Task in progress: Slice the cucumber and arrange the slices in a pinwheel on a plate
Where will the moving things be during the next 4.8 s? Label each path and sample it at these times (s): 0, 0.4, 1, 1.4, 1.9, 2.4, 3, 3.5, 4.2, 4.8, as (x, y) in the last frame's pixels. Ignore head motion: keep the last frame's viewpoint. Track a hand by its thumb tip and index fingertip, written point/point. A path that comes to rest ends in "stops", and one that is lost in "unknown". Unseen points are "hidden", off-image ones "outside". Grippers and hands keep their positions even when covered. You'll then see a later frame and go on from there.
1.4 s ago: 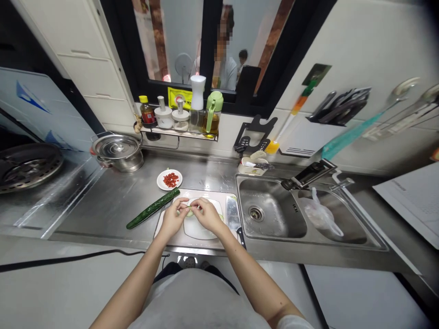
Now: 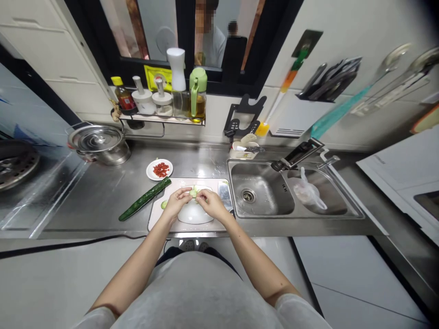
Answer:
thin cucumber slice: (193, 193) (193, 207) (193, 210) (193, 210) (193, 212) (193, 211) (193, 210) (193, 210) (194, 214) (194, 214)
left hand: (193, 196)/(192, 189) (194, 210)/(192, 204) (193, 213)/(192, 206) (190, 212)/(193, 207) (191, 212)/(191, 208) (191, 211)/(191, 207) (190, 211)/(191, 207) (190, 210)/(190, 207) (163, 208)/(161, 208) (165, 205)/(163, 203)
right hand: (198, 199)/(197, 200) (197, 213)/(196, 215) (198, 215)/(197, 217) (197, 214)/(195, 214) (198, 221)/(196, 218) (197, 219)/(195, 217) (196, 219)/(195, 216) (197, 218)/(195, 216) (204, 211)/(202, 210) (210, 210)/(206, 209)

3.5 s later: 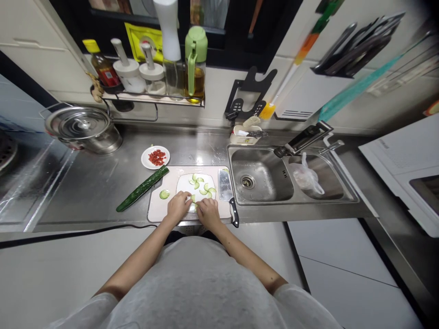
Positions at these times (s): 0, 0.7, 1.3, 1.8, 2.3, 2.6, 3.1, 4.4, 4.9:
thin cucumber slice: (165, 194) (165, 194) (164, 193) (166, 194) (175, 191) (189, 189) (195, 184) stops
left hand: (191, 199)/(190, 196) (162, 198)/(161, 197) (164, 194)/(162, 192) (164, 195)/(164, 193) (174, 190)/(169, 186) (188, 189)/(184, 181) (193, 178)/(191, 177) (198, 180)/(190, 170) (197, 184)/(191, 171)
right hand: (198, 207)/(196, 205) (205, 200)/(202, 199) (211, 199)/(207, 198) (213, 199)/(209, 198) (209, 194)/(205, 193) (194, 185)/(192, 182) (199, 179)/(198, 179) (201, 182)/(200, 183) (201, 183)/(201, 184)

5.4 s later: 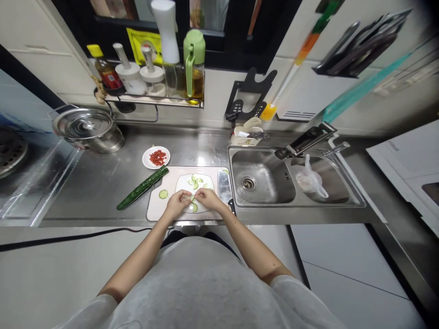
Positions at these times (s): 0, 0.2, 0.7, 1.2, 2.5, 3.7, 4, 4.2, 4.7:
left hand: (191, 200)/(191, 195) (190, 203)/(191, 199) (188, 203)/(191, 201) (189, 202)/(191, 201) (183, 196)/(184, 196) (157, 198)/(156, 195) (161, 195)/(158, 194) (163, 194)/(160, 192) (163, 194)/(162, 193)
right hand: (196, 197)/(195, 198) (197, 200)/(195, 199) (197, 201)/(196, 202) (197, 199)/(197, 200) (210, 188)/(208, 190) (219, 195)/(217, 196) stops

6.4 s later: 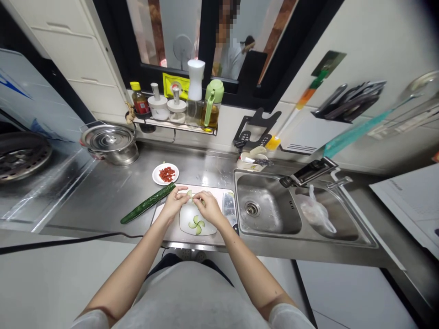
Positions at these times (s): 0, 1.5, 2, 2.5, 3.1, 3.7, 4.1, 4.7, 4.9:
thin cucumber slice: (191, 195) (186, 205) (187, 206) (187, 207) (187, 206) (187, 206) (187, 206) (190, 211) (190, 211)
left hand: (191, 196)/(187, 189) (183, 207)/(187, 200) (184, 207)/(187, 206) (184, 207)/(187, 205) (184, 207)/(187, 205) (184, 207)/(187, 205) (183, 205)/(186, 203) (164, 211)/(161, 208) (167, 211)/(163, 209)
right hand: (195, 199)/(193, 201) (189, 209)/(188, 212) (189, 208)/(188, 210) (189, 208)/(188, 211) (189, 209)/(189, 210) (189, 209)/(188, 210) (191, 209)/(189, 209) (225, 208)/(222, 208) (224, 211)/(221, 212)

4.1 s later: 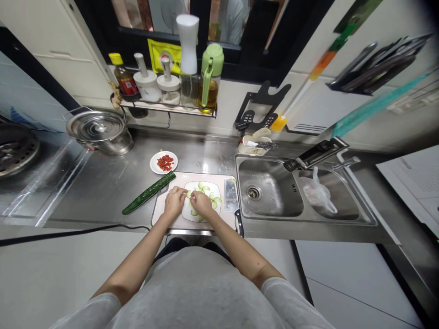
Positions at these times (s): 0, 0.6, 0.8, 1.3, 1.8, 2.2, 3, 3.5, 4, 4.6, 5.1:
thin cucumber slice: hidden (170, 200) (170, 200) (171, 201) (186, 194) (193, 192) (193, 188) (193, 186) (190, 191) (188, 196) (188, 196)
left hand: (185, 194)/(188, 192) (165, 200)/(162, 197) (169, 200)/(165, 198) (169, 202)/(168, 199) (183, 193)/(179, 188) (191, 189)/(187, 185) (195, 188)/(191, 180) (195, 189)/(189, 178) (192, 195)/(188, 183) (185, 200)/(186, 192) (185, 200)/(187, 193)
right hand: (192, 198)/(191, 197) (227, 195)/(224, 196) (226, 198)/(224, 199) (227, 200)/(225, 201) (206, 193)/(204, 191) (198, 188)/(196, 190) (200, 189)/(198, 191) (200, 190)/(198, 192) (196, 192)/(198, 192) (192, 195)/(193, 194) (191, 195)/(193, 195)

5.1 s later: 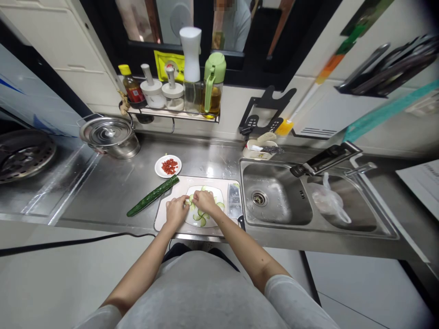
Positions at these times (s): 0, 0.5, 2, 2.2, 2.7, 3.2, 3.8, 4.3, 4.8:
left hand: (187, 204)/(189, 198) (188, 203)/(189, 199) (190, 200)/(190, 198) (182, 195)/(183, 194) (168, 198)/(168, 197) (168, 198)/(168, 197) (166, 181)/(166, 179) (162, 167)/(164, 166) (165, 168)/(165, 169)
right hand: (194, 199)/(195, 200) (194, 199)/(195, 199) (197, 196)/(196, 198) (216, 186)/(212, 186) (248, 207)/(245, 207) (244, 208)/(241, 208) (238, 205)/(237, 206) (236, 202)/(235, 204) (238, 202)/(237, 204)

